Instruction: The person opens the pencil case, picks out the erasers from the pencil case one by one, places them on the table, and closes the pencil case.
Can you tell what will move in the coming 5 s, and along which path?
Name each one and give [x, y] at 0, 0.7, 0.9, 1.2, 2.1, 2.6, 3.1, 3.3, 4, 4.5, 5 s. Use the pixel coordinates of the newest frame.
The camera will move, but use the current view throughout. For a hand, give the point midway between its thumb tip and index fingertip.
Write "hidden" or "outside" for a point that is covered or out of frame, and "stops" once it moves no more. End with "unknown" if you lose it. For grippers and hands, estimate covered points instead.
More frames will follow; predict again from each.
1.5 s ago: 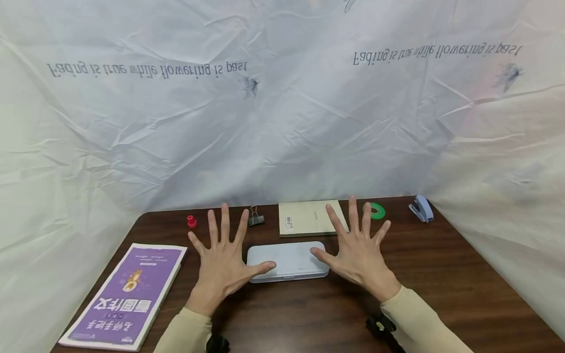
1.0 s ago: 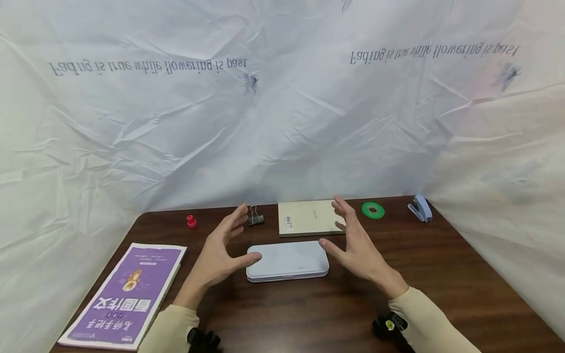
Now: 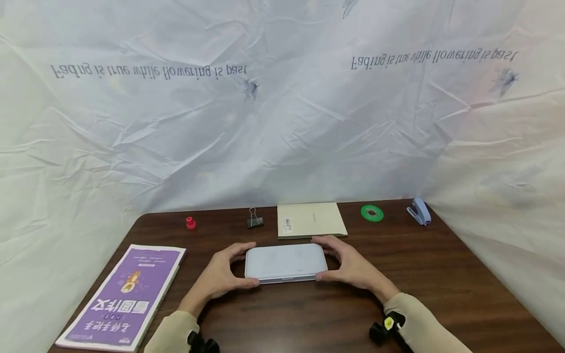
light blue pencil case: [286, 263] [284, 260] [283, 261] [284, 260] [283, 252] stops
black eraser: hidden hidden hidden hidden [310, 263] [310, 263] [310, 263] [310, 263] [310, 263] [309, 263] [315, 250]
right hand: [316, 259] [312, 260] [311, 260] [312, 257] [318, 235] [318, 238] [329, 224] [328, 223] [311, 264] [310, 264] [320, 251]

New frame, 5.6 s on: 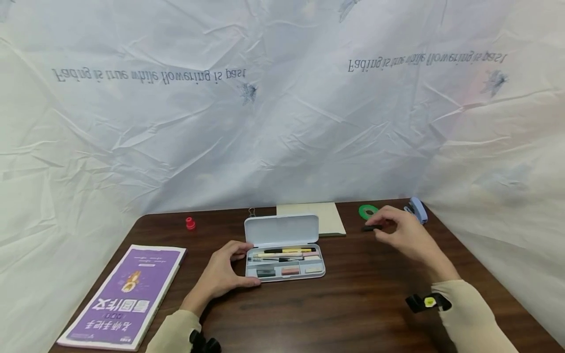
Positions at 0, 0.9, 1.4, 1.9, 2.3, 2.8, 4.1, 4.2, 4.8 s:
black eraser: [369, 227] [378, 242] stops
white eraser: [313, 270] [313, 270] [313, 270] [313, 270] [313, 270] [313, 270] [312, 269] [313, 268] [317, 256]
right hand: [374, 231] [383, 245] [383, 248] [369, 229] [344, 230] [320, 245] [311, 273] [311, 273] [315, 261]

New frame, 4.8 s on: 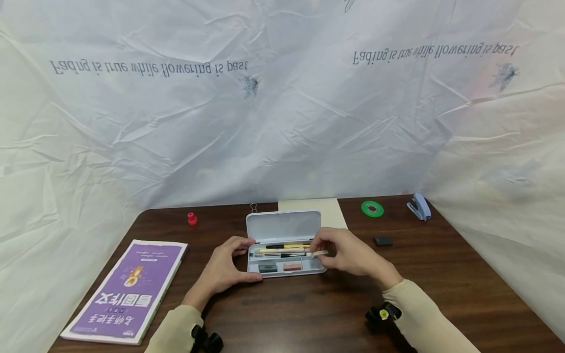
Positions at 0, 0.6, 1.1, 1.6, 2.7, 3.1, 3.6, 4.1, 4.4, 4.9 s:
white eraser: [320, 253] [356, 237] [383, 241] [386, 247] [389, 252] stops
right hand: [317, 258] [356, 241] [383, 243] [387, 250] [388, 244] [367, 227] [323, 225] [306, 238] [311, 248] [310, 252]

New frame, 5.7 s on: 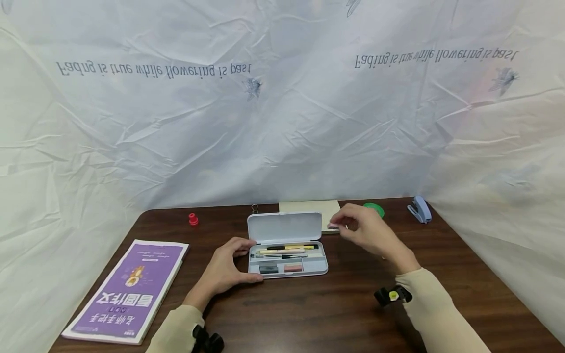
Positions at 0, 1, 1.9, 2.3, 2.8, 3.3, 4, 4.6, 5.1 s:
pale pink eraser: [335, 226] [356, 240] stops
white eraser: [315, 255] [315, 255] [315, 255] [315, 255] [315, 255] [315, 255] [313, 255] [315, 249] [336, 239]
right hand: [338, 229] [357, 244] [353, 241] [340, 232] [320, 233] [311, 255] [310, 260] [311, 254] [332, 243]

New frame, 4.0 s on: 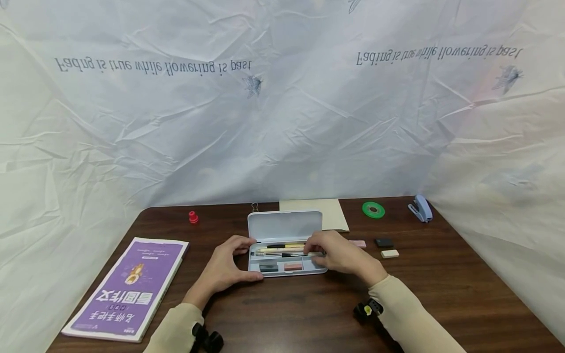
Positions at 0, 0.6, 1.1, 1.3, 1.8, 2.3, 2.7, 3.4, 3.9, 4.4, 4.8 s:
white eraser: [313, 254] [315, 248] [336, 238] [350, 239] [362, 251] [363, 258] stops
right hand: [310, 259] [311, 253] [332, 242] [349, 242] [362, 255] [362, 263] [369, 242] [330, 227] [297, 245] [288, 270] [288, 273]

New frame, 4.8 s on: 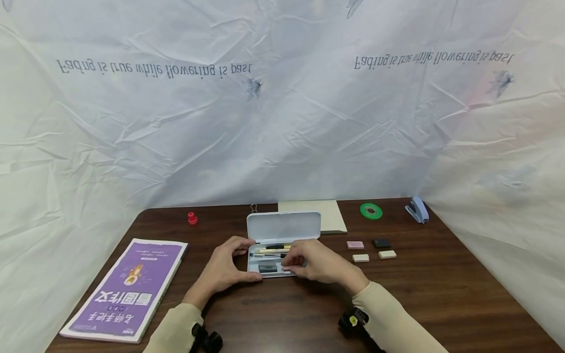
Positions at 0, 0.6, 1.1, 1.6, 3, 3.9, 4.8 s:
reddish pink eraser: [290, 267] [303, 251] [353, 237] [388, 254] [395, 271] [391, 268] [391, 268]
right hand: [287, 273] [299, 256] [354, 241] [391, 258] [395, 271] [343, 236] [286, 255]

